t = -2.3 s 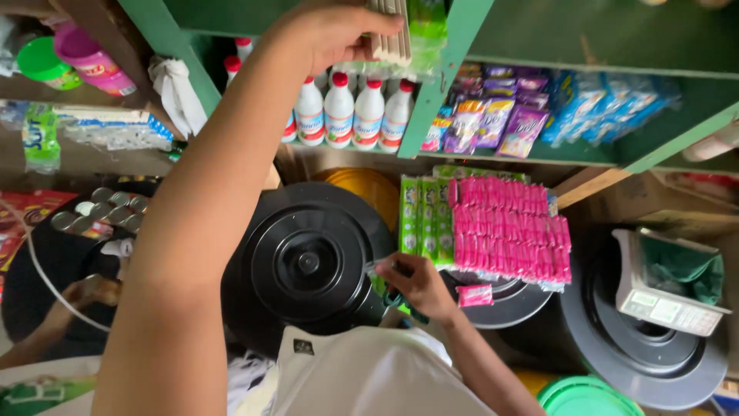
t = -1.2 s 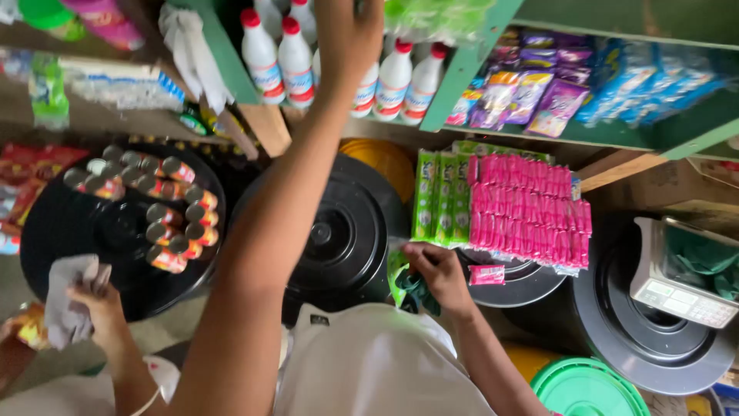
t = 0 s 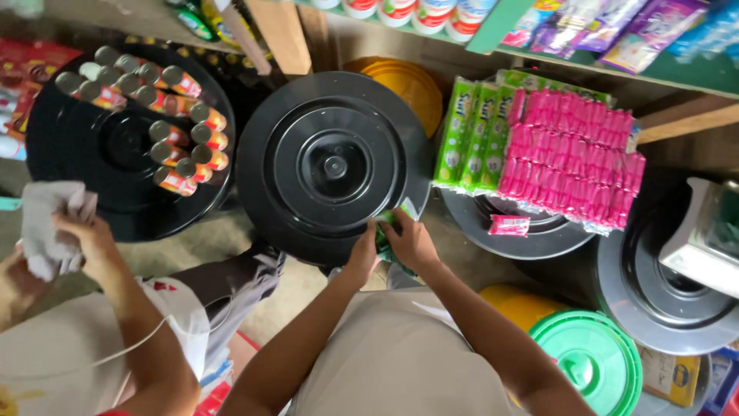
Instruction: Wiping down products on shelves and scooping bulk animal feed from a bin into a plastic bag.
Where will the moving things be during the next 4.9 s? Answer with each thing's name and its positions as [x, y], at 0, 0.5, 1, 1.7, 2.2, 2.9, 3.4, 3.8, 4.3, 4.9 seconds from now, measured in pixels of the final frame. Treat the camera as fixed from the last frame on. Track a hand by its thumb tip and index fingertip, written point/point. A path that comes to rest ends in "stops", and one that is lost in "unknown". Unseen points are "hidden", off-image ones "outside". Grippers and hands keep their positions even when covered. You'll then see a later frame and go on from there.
dark green wiping cloth: [398, 257] [471, 289] [587, 334] [569, 320] [549, 289] [526, 187] [429, 168] [382, 177] [423, 136] [359, 117]
crumpled green plastic wrapper: [390, 223] [465, 248] [614, 325] [611, 352] stops
long green Surf detergent bar: [479, 136] [479, 136] [479, 136] [483, 126] [489, 147] [416, 155] [386, 178] [342, 176] [347, 154] [354, 171]
left hand: [373, 222]/[390, 221] [458, 245]/[455, 248] [477, 188]/[474, 181] [486, 165]/[474, 151] [483, 166]/[478, 154] [398, 225]/[395, 192] [334, 166]/[370, 169] [320, 117]/[367, 104] [323, 92]/[363, 68] [333, 106]/[379, 89]
right hand: [381, 224]/[386, 216] [466, 260]/[469, 261] [606, 324]/[594, 323] [599, 315]/[571, 309] [559, 275]/[550, 276] [526, 157]/[496, 140] [434, 122]/[410, 120] [379, 132]/[373, 144] [422, 125]/[426, 121] [345, 127]/[347, 116]

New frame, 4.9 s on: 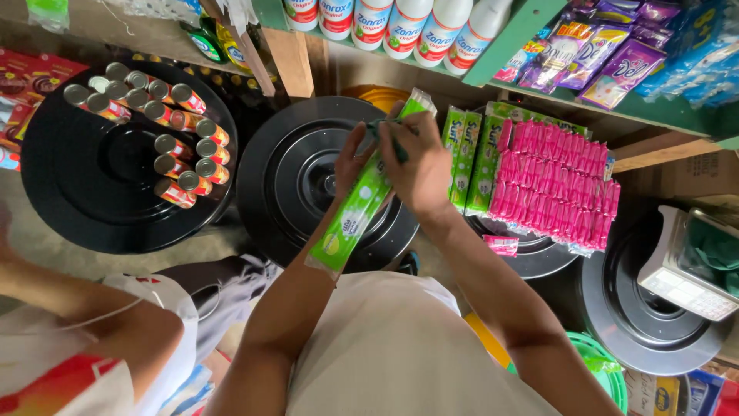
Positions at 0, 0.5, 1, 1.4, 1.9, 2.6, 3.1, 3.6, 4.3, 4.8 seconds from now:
dark green wiping cloth: [387, 136] [392, 133] [328, 223] [437, 113] [382, 241] [404, 210] [358, 158] [330, 208] [415, 120] [379, 247]
long green Surf detergent bar: [368, 187] [358, 203] [368, 178] [355, 194] [365, 173] [346, 174] [366, 186] [366, 177] [358, 209] [335, 183]
left hand: [356, 127]/[397, 114] [352, 137]/[391, 119] [357, 134]/[387, 110] [359, 154]/[383, 115] [368, 129]/[359, 94] [345, 118]/[361, 87] [371, 129]/[394, 116] [357, 123]/[388, 106] [368, 148]/[402, 129] [334, 118]/[338, 81]
right hand: [374, 145]/[377, 135] [373, 141]/[381, 136] [331, 228]/[321, 218] [438, 90]/[443, 97] [352, 220]/[365, 219] [392, 182]/[390, 196] [354, 184]/[353, 171] [325, 220]/[332, 207] [402, 121]/[413, 118] [374, 232]/[381, 231]

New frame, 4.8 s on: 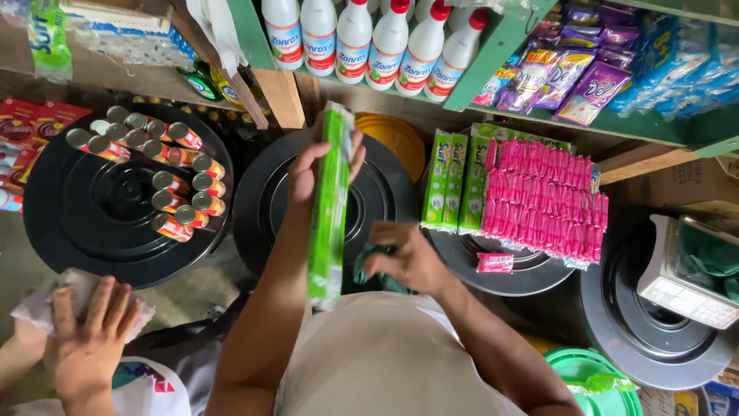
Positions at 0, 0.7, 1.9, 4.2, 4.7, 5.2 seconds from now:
dark green wiping cloth: [374, 267] [379, 280] [382, 105] hidden hidden [594, 239]
long green Surf detergent bar: [330, 206] [369, 172] outside outside outside outside
left hand: [326, 145]/[329, 109] [343, 142]/[317, 91] outside outside outside unknown
right hand: [368, 253]/[375, 251] [374, 257]/[378, 261] [404, 45]/[382, 53] unknown

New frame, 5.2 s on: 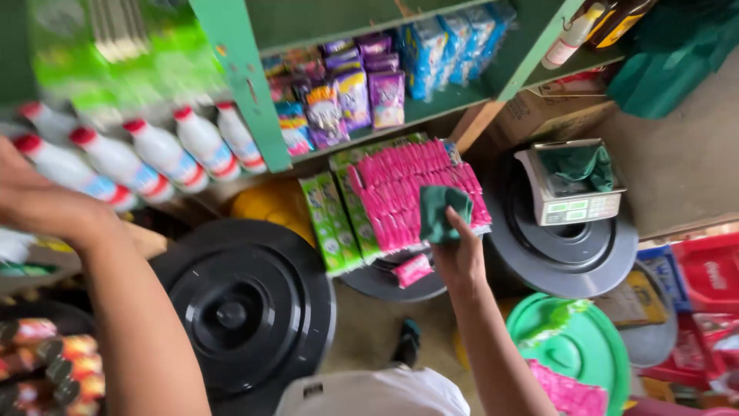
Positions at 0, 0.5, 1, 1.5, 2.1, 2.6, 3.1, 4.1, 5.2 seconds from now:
dark green wiping cloth: [442, 214] [470, 226] [433, 213] [403, 219] [405, 236] [409, 290] [400, 310] [209, 330] [291, 201]
long green Surf detergent bar: [322, 226] [322, 226] [322, 226] [327, 206] [325, 210] [363, 228] [323, 263] [247, 239] [239, 293]
right hand: [448, 212]/[445, 198] [477, 217]/[466, 209] [438, 202]/[431, 204] [412, 207]/[406, 208] [410, 222]/[402, 222] [385, 266]/[375, 275] [378, 303]/[374, 282] [202, 337]/[194, 319] [291, 176]/[279, 178]

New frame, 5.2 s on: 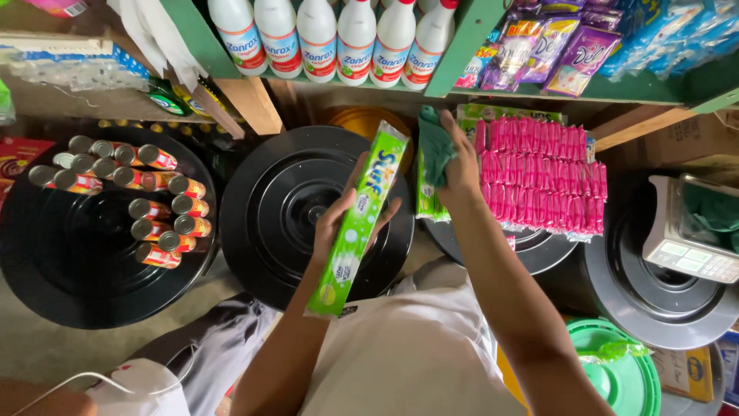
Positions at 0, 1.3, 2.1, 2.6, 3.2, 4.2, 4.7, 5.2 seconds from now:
dark green wiping cloth: [434, 147] [338, 198] [417, 133] [361, 276] [373, 296] [411, 197] [433, 71] outside
long green Surf detergent bar: [359, 220] [349, 194] [352, 225] [330, 217] [340, 225] outside outside outside
left hand: [350, 191]/[369, 154] [328, 164]/[369, 147] [350, 185]/[392, 175] [326, 191]/[332, 186] [291, 197]/[304, 190] outside outside outside
right hand: [447, 120]/[431, 118] [319, 208]/[329, 188] [405, 127]/[416, 126] [342, 258]/[359, 254] [364, 260]/[361, 282] [447, 141]/[407, 154] [484, 4]/[453, 49] outside

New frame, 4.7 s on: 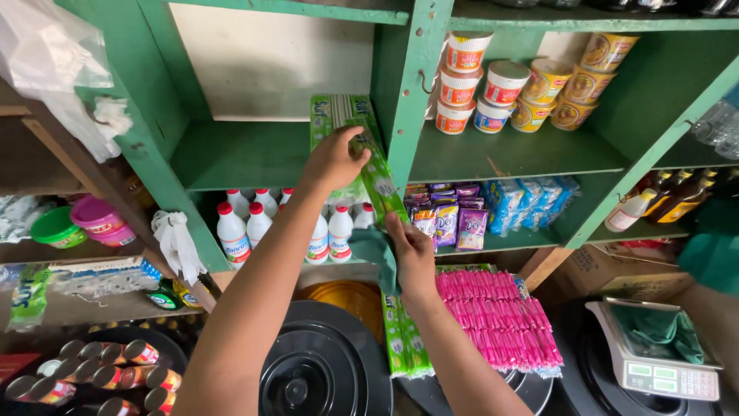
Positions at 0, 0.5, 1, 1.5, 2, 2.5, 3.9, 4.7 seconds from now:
dark green wiping cloth: [376, 254] [358, 203] [352, 204] [383, 352] outside [417, 408] outside [353, 412]
long green Surf detergent bar: [375, 171] [368, 138] [367, 135] [365, 132] [382, 199] hidden hidden hidden
long green Surf detergent bar: [411, 337] [411, 337] [411, 337] [411, 337] [411, 337] [411, 337] [388, 360] [364, 338]
left hand: [368, 152]/[359, 128] [368, 141]/[358, 134] [365, 142]/[358, 127] [362, 138]/[356, 126] [330, 191]/[330, 193] [328, 411]/[335, 409] [371, 371]/[389, 373] [344, 336]/[358, 313]
right hand: [392, 220]/[384, 242] [374, 171]/[368, 191] [369, 171]/[359, 182] [384, 324]/[384, 336] [426, 413]/outside [418, 387]/[411, 395] [421, 404]/[414, 413] [360, 403]/[353, 387]

